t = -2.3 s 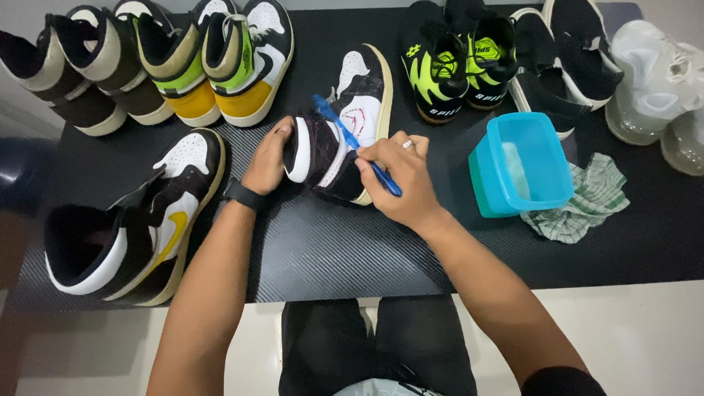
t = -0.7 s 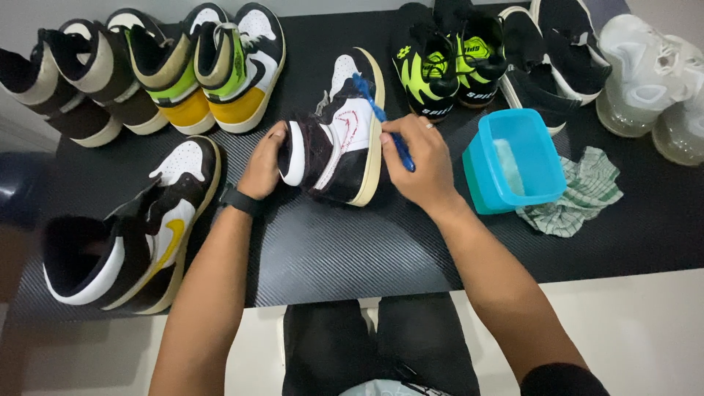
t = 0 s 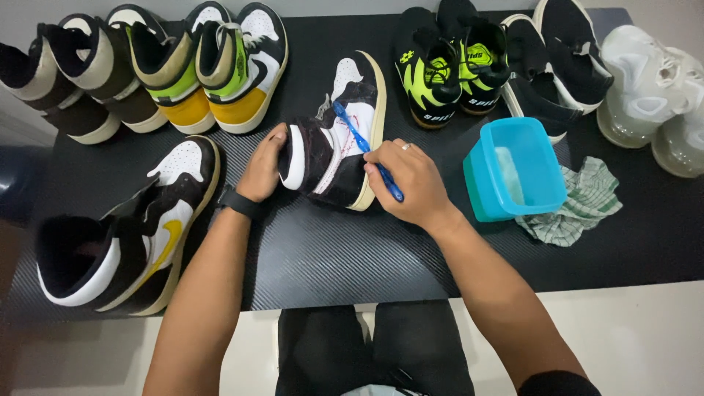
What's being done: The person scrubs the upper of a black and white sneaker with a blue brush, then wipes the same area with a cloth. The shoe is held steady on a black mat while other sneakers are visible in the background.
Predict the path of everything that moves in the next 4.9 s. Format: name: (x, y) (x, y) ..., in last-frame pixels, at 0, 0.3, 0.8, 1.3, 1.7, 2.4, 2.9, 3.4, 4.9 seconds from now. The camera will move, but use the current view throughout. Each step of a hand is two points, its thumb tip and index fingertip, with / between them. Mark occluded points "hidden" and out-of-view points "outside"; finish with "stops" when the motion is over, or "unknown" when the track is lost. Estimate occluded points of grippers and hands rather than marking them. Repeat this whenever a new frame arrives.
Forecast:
blue toothbrush: (366, 150) (389, 130) (380, 137) (374, 141) (370, 145) (379, 134) (384, 129) (373, 139) (379, 137)
right hand: (368, 165)/(365, 165) (386, 148)/(385, 147) (380, 150)/(378, 150) (376, 155)/(371, 155) (372, 158)/(367, 156) (379, 148)/(375, 149) (385, 143)/(379, 142) (374, 153)/(369, 152) (381, 151)/(375, 151)

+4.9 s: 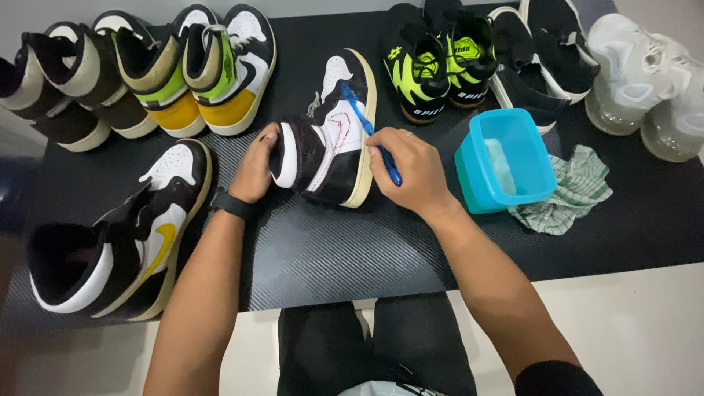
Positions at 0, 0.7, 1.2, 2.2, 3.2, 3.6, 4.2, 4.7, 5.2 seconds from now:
blue toothbrush: (370, 133) (374, 129) (373, 124) (382, 106) (393, 110) (389, 114) (380, 108) stops
left hand: (271, 132)/(291, 134) (275, 131)/(290, 124) (271, 131)/(290, 138) (272, 132)/(289, 137) (270, 131)/(287, 134) (270, 131)/(286, 132) (267, 129)/(288, 129) (267, 129)/(269, 129) (267, 141)/(265, 116)
right hand: (373, 147)/(367, 148) (378, 141)/(369, 142) (378, 135)/(372, 134) (400, 125)/(384, 115) (413, 132)/(402, 116) (412, 135)/(405, 129) (405, 127)/(392, 112) (393, 125)/(381, 112) (396, 124)/(386, 111)

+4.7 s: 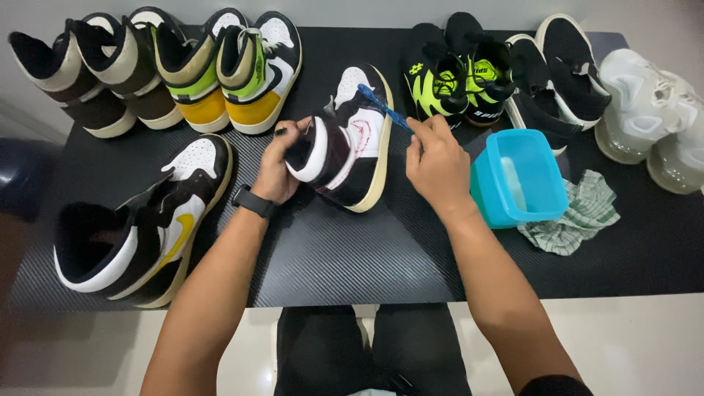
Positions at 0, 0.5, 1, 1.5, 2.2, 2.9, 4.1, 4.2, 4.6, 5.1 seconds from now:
black and white sneaker with red outlined swoosh: (348, 141) (345, 138) (356, 137) (357, 138) (359, 132) (360, 132) (349, 132) stops
blue toothbrush: (398, 119) (402, 118) (404, 121) (402, 125) (391, 136) (364, 148) (389, 159) (388, 172) (398, 146) (391, 148)
left hand: (294, 130)/(296, 130) (292, 142)/(291, 118) (306, 125)/(315, 105) (293, 125)/(306, 126) (288, 116)/(308, 116) (294, 129)/(299, 133) (284, 124)/(294, 150) stops
right hand: (418, 136)/(408, 123) (422, 136)/(413, 122) (421, 139)/(412, 125) (418, 141)/(410, 128) (407, 148)/(398, 138) (390, 160)/(374, 150) (407, 156)/(404, 153) (402, 165)/(400, 166) (417, 145)/(413, 146) (407, 147)/(400, 145)

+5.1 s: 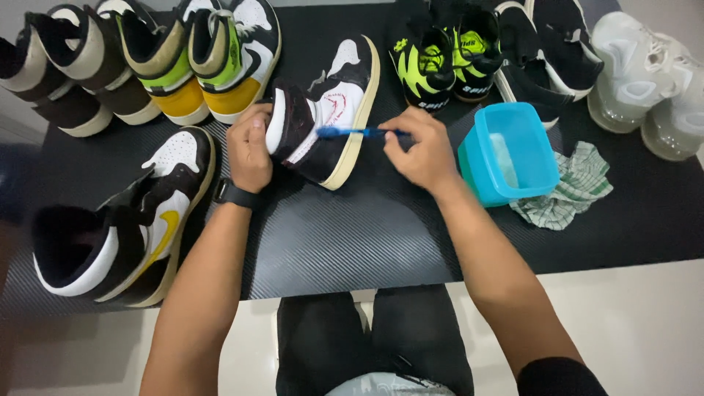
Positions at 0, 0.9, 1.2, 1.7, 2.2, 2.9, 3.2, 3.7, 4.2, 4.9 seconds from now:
blue toothbrush: (372, 133) (372, 123) (367, 115) (368, 113) (340, 149) (388, 105) (384, 126) (384, 120) (350, 135) (340, 113)
right hand: (389, 130)/(381, 129) (394, 125)/(389, 122) (389, 127)/(375, 117) (389, 128)/(376, 116) (365, 150)/(350, 144) (412, 116)/(399, 110) (404, 131)/(397, 129) (401, 127)/(395, 122) (374, 137)/(367, 132) (372, 132)/(354, 114)

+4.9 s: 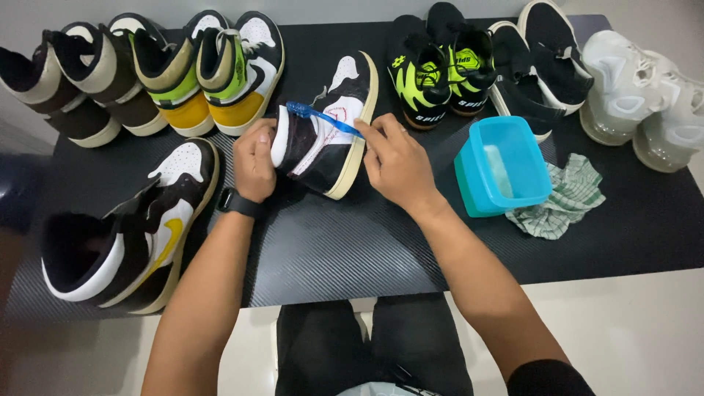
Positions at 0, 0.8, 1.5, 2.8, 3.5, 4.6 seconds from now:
blue toothbrush: (341, 126) (377, 116) (357, 154) (397, 99) (509, 173) (535, 181)
left hand: (259, 127)/(272, 154) (257, 127)/(271, 154) (260, 127)/(272, 152) (260, 131)/(278, 149) (281, 133)/(288, 140) (275, 149)/(273, 152)
right hand: (373, 144)/(354, 128) (405, 130)/(393, 124) (372, 150)/(374, 150) (417, 122)/(424, 105) (536, 179)/(530, 184) unknown

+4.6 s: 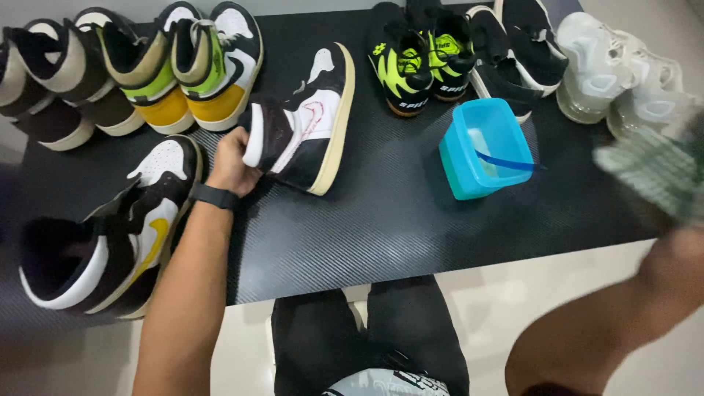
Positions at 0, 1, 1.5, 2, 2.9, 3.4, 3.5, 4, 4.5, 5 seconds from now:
black and white sneaker with red outlined swoosh: (306, 123) (302, 137) (313, 128) (326, 104) (312, 120) (334, 116) (332, 101) (322, 153) (325, 153) (320, 159)
green and white checked cloth: hidden (314, 83) (314, 67) (294, 115) (333, 153) (283, 124) (298, 132) (331, 111) (337, 90) (350, 109)
left hand: (252, 142)/(251, 145) (265, 136)/(266, 129) (267, 137)/(279, 116) (264, 134)/(270, 115) (271, 132)/(278, 121) (272, 122)/(269, 104) (275, 124)/(276, 106) (273, 145)/(286, 124) (270, 146)/(285, 129) (261, 146)/(275, 130)

